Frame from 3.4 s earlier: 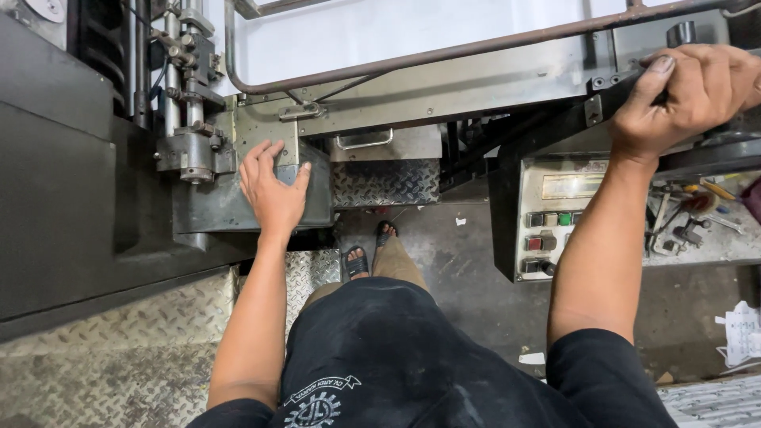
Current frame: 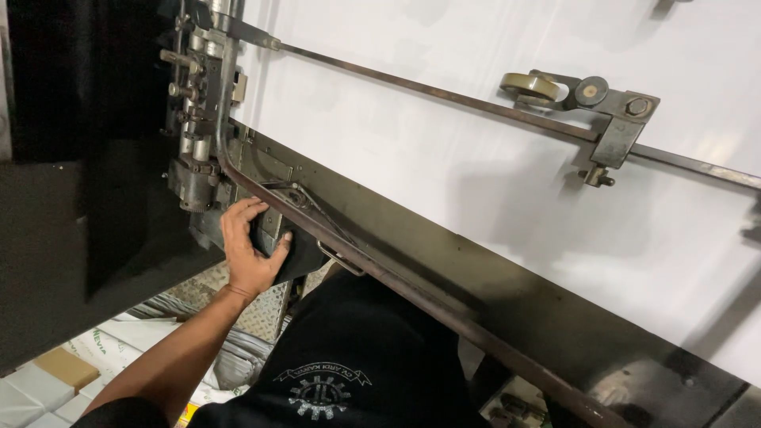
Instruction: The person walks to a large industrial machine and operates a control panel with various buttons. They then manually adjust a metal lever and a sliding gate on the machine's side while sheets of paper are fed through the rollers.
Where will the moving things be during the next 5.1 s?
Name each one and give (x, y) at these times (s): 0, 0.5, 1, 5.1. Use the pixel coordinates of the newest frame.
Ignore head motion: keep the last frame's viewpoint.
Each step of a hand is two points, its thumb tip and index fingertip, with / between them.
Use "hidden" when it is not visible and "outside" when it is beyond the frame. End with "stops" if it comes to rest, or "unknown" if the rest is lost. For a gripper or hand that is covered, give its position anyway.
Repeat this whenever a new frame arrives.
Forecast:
left hand: (286, 234)/(264, 205) (285, 237)/(263, 209) (285, 238)/(260, 210) outside

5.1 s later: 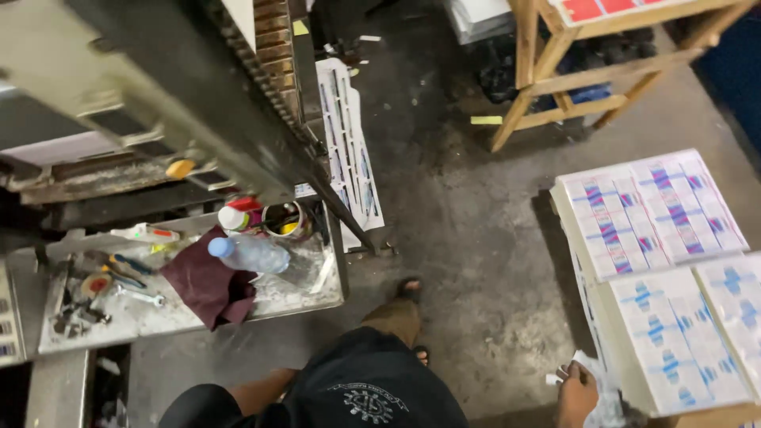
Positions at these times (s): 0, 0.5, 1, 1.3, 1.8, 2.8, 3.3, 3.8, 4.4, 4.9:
left hand: outside (400, 338)/(404, 334) (449, 243)/(446, 242) (451, 198)/(444, 195) (339, 14)/(318, 7) outside/(226, 41) (244, 74)/(234, 83) (238, 22)/(230, 44) outside (457, 91)/(453, 115)

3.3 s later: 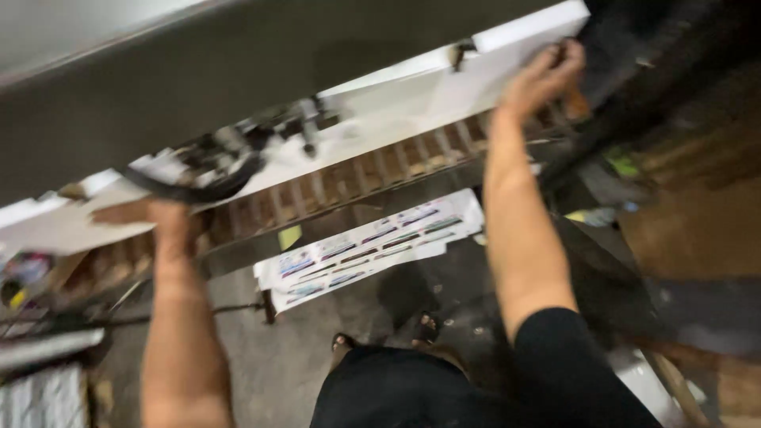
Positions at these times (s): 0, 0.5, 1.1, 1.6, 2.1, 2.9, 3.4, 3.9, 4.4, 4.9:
left hand: (186, 188)/(174, 180) (181, 181)/(174, 174) (203, 228)/(111, 227) (317, 412)/(303, 404) outside outside outside outside outside outside
right hand: (554, 49)/(569, 42) (586, 54)/(591, 49) (560, 143)/(579, 135) (475, 293)/(478, 287) (428, 328)/(434, 322) (326, 355)/(328, 346) (138, 376)/(126, 362) outside outside outside

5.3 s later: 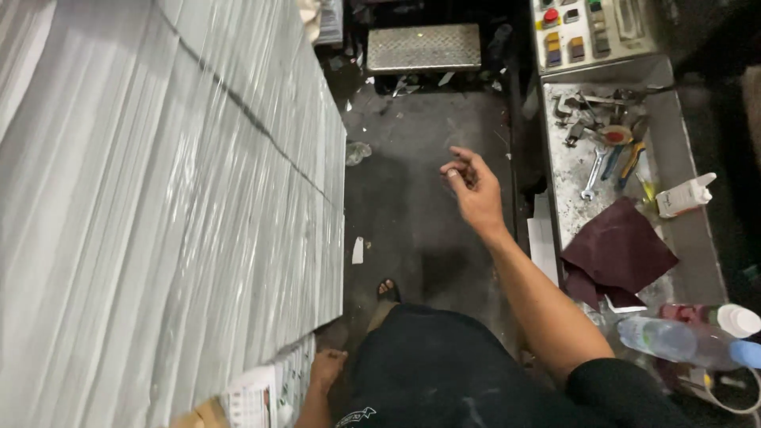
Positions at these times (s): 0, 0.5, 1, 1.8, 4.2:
left hand: (344, 356)/(342, 357) (336, 245)/(332, 244) (358, 183)/(353, 186) (398, 28)/(394, 32) outside
right hand: (449, 174)/(451, 152) (475, 99)/(480, 82) outside outside outside

